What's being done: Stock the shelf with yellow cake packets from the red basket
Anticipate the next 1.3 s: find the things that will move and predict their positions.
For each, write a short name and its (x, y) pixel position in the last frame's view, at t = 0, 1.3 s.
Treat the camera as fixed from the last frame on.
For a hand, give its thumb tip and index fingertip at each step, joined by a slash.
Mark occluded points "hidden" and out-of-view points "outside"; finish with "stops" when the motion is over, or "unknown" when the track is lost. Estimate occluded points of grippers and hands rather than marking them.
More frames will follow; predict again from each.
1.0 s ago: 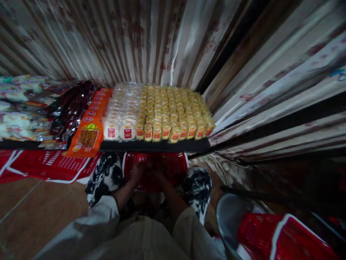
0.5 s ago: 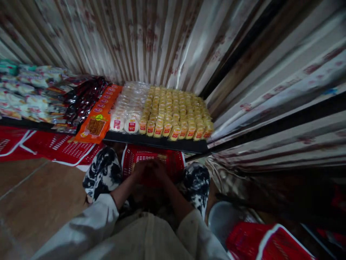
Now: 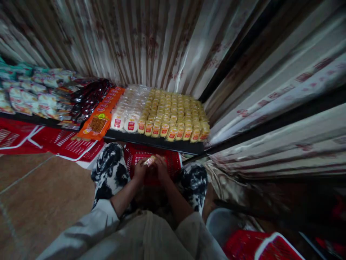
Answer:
yellow cake packet: (150, 160) (189, 146)
left hand: (148, 166)/(148, 160) (183, 153)/(184, 149)
right hand: (155, 160)/(155, 154) (190, 151)/(193, 146)

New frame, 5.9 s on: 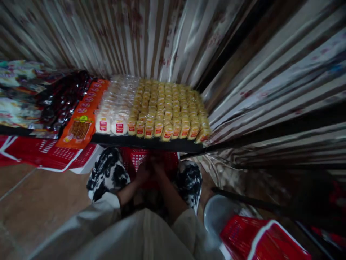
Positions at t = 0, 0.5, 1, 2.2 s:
yellow cake packet: hidden (156, 160) (170, 158) (197, 136)
left hand: (151, 167)/(154, 161) (152, 164)/(150, 161) (164, 159)/(167, 151) (196, 135)/(202, 130)

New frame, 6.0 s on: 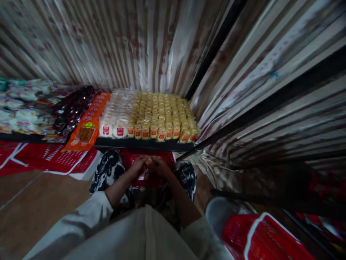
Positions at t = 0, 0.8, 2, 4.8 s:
yellow cake packet: (149, 162) (173, 140) (177, 135) (177, 135)
left hand: (149, 157)/(150, 159) (171, 143)/(172, 135) (175, 144)/(180, 139) unknown
right hand: (150, 164)/(148, 162) (175, 154)/(175, 146) (185, 150)/(186, 138) unknown

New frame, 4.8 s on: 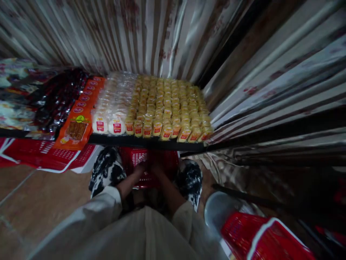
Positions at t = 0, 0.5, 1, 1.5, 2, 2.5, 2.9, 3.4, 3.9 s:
yellow cake packet: hidden (148, 165) (152, 164) (170, 145) (176, 135) stops

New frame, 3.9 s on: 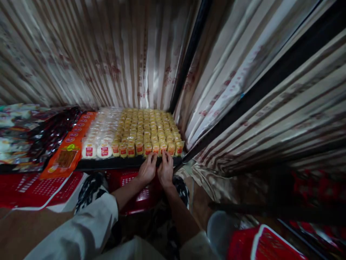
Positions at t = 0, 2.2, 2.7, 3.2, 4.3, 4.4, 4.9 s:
yellow cake packet: hidden hidden hidden (138, 181) (140, 181) (140, 179) (139, 160)

